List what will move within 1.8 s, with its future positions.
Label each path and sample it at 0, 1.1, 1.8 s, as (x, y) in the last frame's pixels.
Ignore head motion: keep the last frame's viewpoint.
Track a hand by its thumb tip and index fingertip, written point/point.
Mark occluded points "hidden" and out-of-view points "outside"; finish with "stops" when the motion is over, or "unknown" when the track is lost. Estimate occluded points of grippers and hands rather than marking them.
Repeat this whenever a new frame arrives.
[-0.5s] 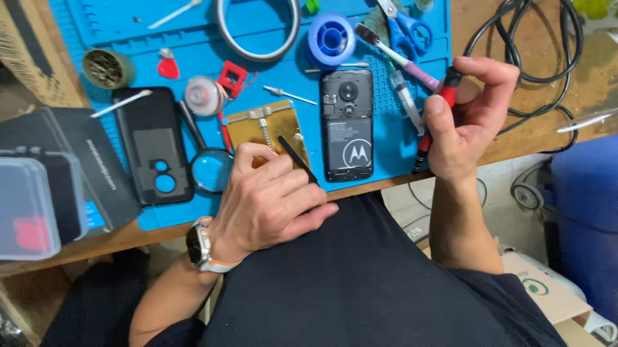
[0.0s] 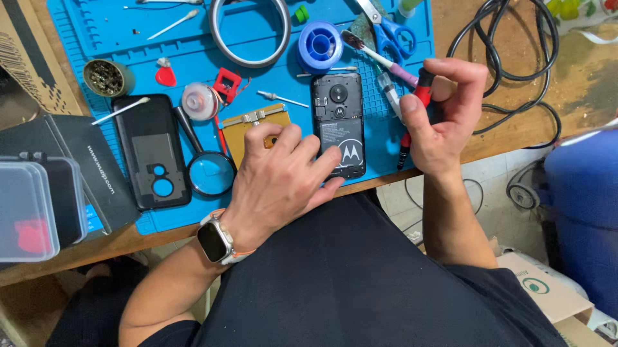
left hand: (341, 173)/(322, 160) (303, 150)/(281, 156) (207, 110)/(193, 116)
right hand: (409, 95)/(433, 68) (414, 99)/(437, 68) (428, 104)/(455, 79)

